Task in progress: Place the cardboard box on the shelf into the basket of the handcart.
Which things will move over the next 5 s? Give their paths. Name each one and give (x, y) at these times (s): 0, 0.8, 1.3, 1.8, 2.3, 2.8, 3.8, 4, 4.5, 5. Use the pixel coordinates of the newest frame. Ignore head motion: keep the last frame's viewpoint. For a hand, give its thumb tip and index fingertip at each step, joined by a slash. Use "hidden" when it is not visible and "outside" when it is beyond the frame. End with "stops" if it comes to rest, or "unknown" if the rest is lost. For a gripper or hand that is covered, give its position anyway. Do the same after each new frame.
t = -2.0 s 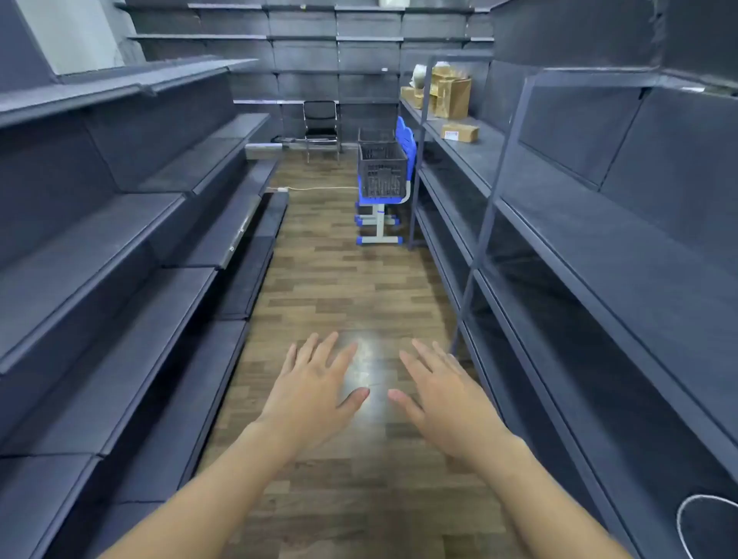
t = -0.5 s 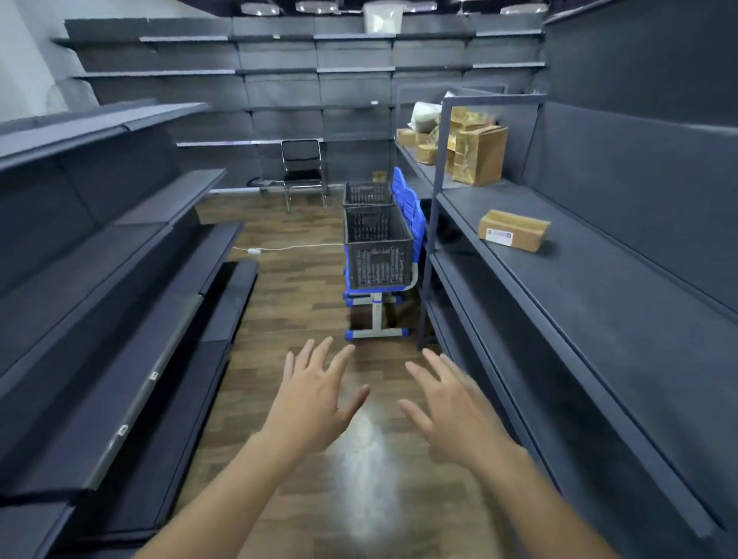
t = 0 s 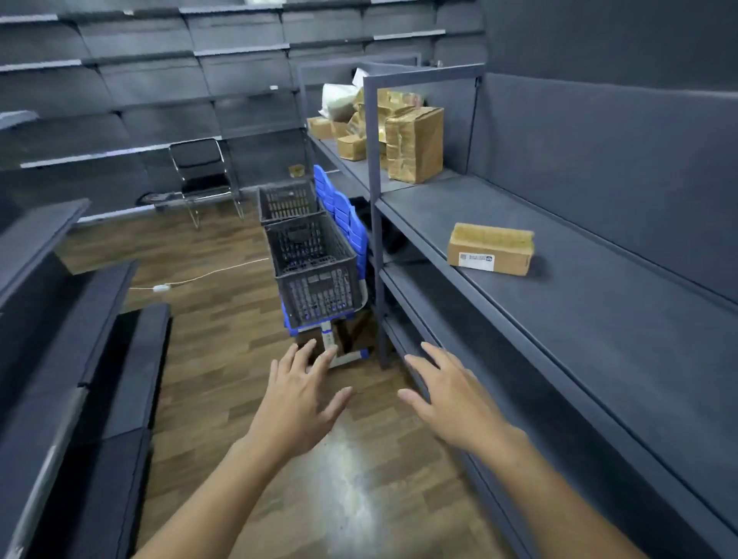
small flat cardboard box with white and blue label: (491, 249) (490, 243) (501, 199) (504, 202) (493, 203) (511, 204) (503, 183) (446, 174) (285, 186) (178, 213)
left hand: (351, 387)/(334, 348) (447, 240)/(472, 224) (508, 155)/(517, 166) (493, 182)/(506, 178) (480, 171)/(478, 170) (490, 175)/(495, 179) (476, 158)/(484, 154) (429, 154)/(433, 148) (267, 174)/(263, 158) (147, 200)/(141, 186)
right hand: (401, 384)/(407, 346) (496, 242)/(526, 233) (498, 204)/(519, 209) (488, 204)/(520, 207) (513, 216)/(548, 203) (525, 217)/(559, 194) (515, 196)/(523, 201) (455, 191)/(463, 192) (292, 207)/(305, 205) (195, 228)/(207, 225)

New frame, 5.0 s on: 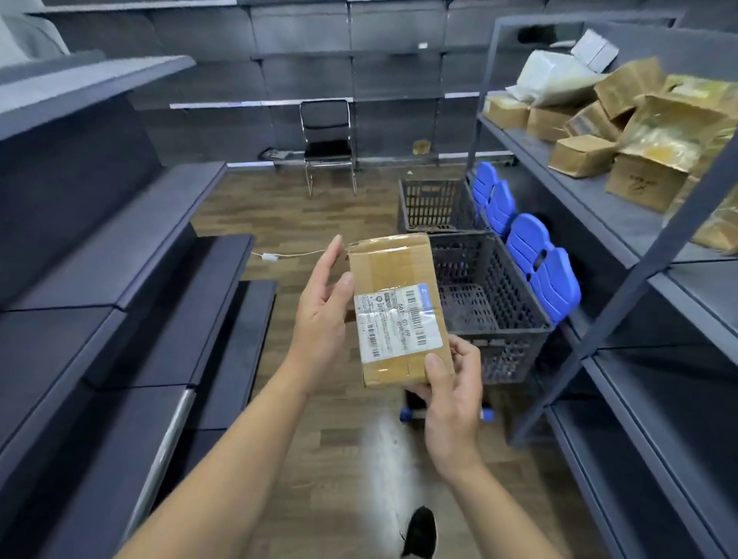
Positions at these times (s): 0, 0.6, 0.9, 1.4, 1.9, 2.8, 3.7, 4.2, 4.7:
small flat cardboard box with white and blue label: (398, 309) (386, 187) (389, 164) (424, 138) (481, 153) (488, 222) (429, 296) (429, 295) (431, 270)
left hand: (349, 272)/(339, 238) (355, 174)/(344, 165) (363, 162)/(359, 153) (407, 153)/(404, 149) (457, 169)/(464, 157) (472, 229)/(484, 225) (422, 281)/(442, 282) (423, 282)/(444, 284) (460, 256)/(478, 254)
right hand: (429, 352)/(437, 335) (424, 190)/(428, 197) (417, 176)/(425, 178) (458, 160)/(465, 155) (493, 190)/(522, 174) (483, 250)/(501, 248) (424, 311)/(447, 315) (432, 311)/(437, 307) (462, 260)/(481, 272)

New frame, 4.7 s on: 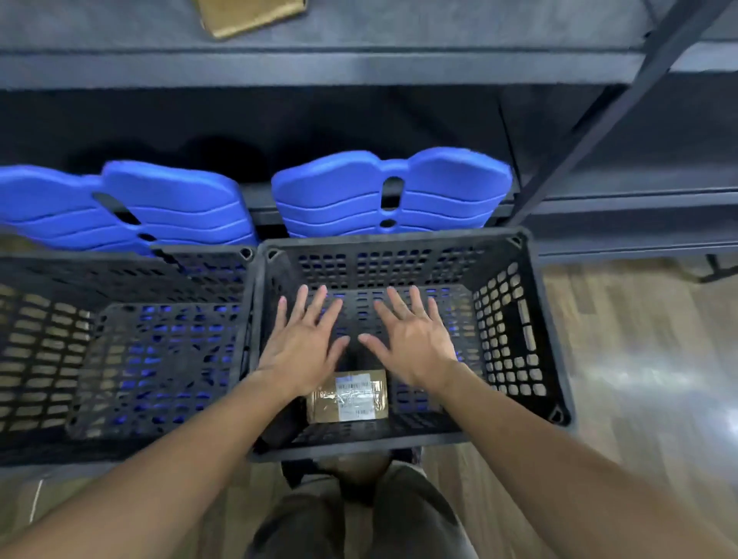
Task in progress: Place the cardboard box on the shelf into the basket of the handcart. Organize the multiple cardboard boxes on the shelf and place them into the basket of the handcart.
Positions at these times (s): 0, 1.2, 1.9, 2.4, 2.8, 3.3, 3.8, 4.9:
left hand: (344, 333)/(335, 293) (276, 174)/(250, 92) outside outside unknown
right hand: (364, 332)/(380, 297) (351, 213)/(371, 152) (450, 11)/outside outside outside outside outside unknown

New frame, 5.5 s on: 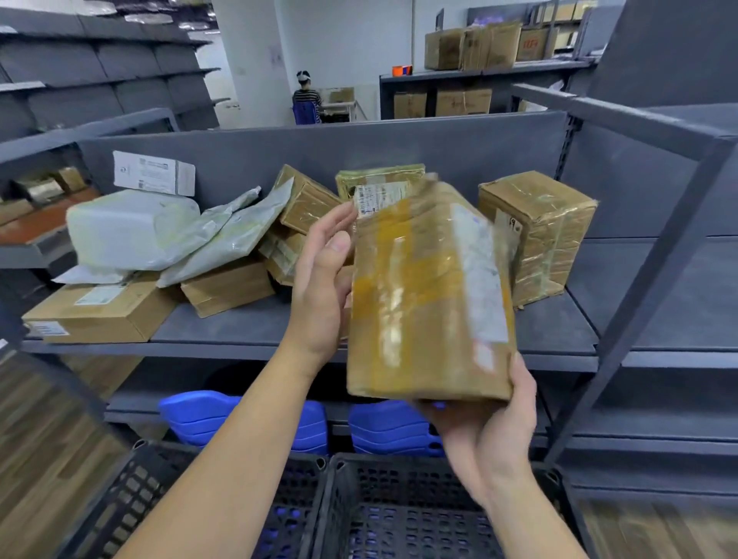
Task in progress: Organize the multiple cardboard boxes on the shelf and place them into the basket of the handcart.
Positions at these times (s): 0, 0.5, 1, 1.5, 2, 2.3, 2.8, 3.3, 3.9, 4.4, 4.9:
cardboard box with yellow tape and red-edged sticker: (430, 294) (431, 310) (424, 297) (413, 277) (426, 300) (398, 320) (419, 317) (419, 363) (389, 336) (448, 469) outside
left hand: (349, 233)/(355, 208) (360, 252)/(363, 221) (385, 361)/(382, 314) (369, 339)/(370, 307) (344, 348)/(364, 299) (355, 317)/(363, 296) (344, 316)/(363, 287) (374, 355)/(385, 317) (332, 336)/(354, 308) (434, 491)/(420, 445) outside/(471, 545)
right hand: (505, 345)/(462, 333) (453, 356)/(398, 348) (452, 355)/(454, 319) (446, 333)/(439, 299) (483, 296)/(439, 297) (461, 298)/(440, 273) (506, 300)/(441, 303) (516, 292)/(470, 283) (472, 294)/(456, 286) (468, 480)/(465, 452) outside/(525, 517)

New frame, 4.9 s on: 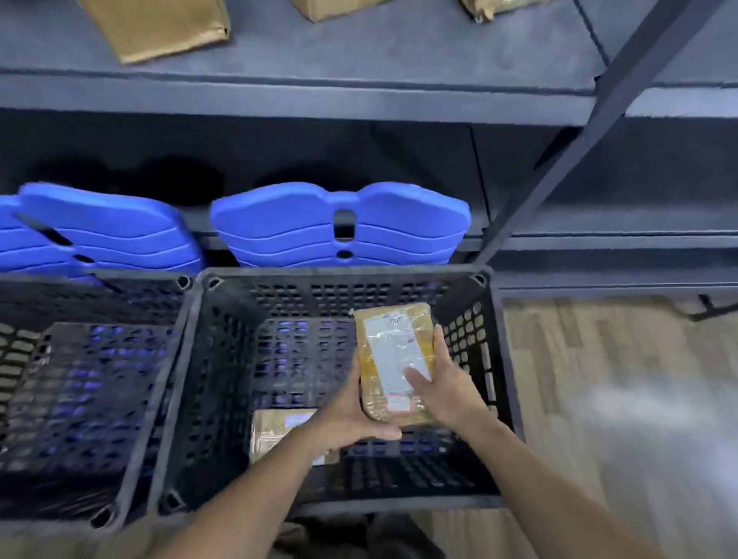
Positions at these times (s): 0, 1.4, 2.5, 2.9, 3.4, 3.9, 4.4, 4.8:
cardboard box with yellow tape and red-edged sticker: (398, 363) (416, 355) (423, 359) stops
large taped cardboard box with label marked 69: (502, 7) (502, 7) (502, 7) (502, 7) (502, 7) outside outside outside
left hand: (393, 436)/(376, 352) (399, 365)/(394, 331) (155, 176)/(143, 85) (305, 83)/outside (409, 15)/outside outside outside outside
right hand: (406, 366)/(440, 322) (412, 341)/(416, 319) (215, 202)/(261, 120) (350, 81)/outside outside outside unknown

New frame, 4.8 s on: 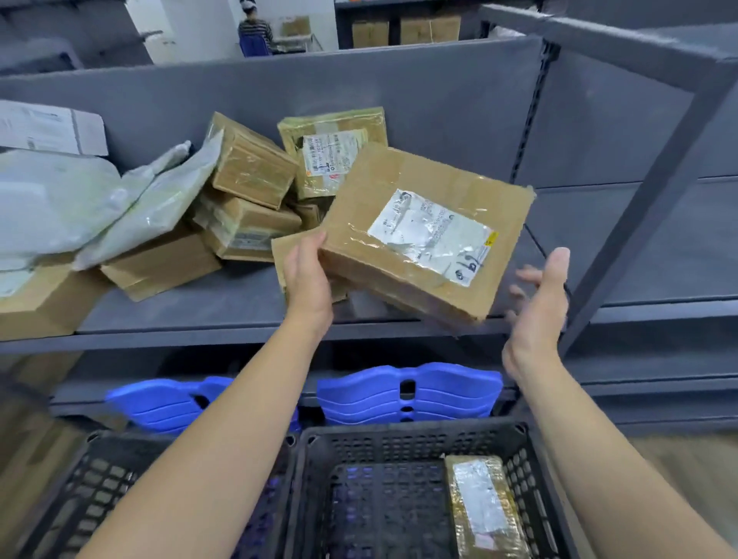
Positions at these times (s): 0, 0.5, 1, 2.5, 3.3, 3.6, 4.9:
large taped cardboard box with label marked 69: (424, 234) (392, 298) (410, 313) (404, 259) (356, 311) (409, 237) (388, 180)
left hand: (325, 233)/(334, 239) (316, 198)/(324, 218) (365, 290)/(367, 274) (252, 341)/(284, 305) (268, 233)/(292, 208) (173, 219)/(222, 228) (311, 256)/(289, 238)
right hand: (558, 248)/(510, 263) (437, 312)/(421, 284) (456, 324)/(443, 299) (427, 321)/(491, 262) (445, 329)/(428, 281) (438, 302)/(383, 306) (495, 278)/(448, 256)

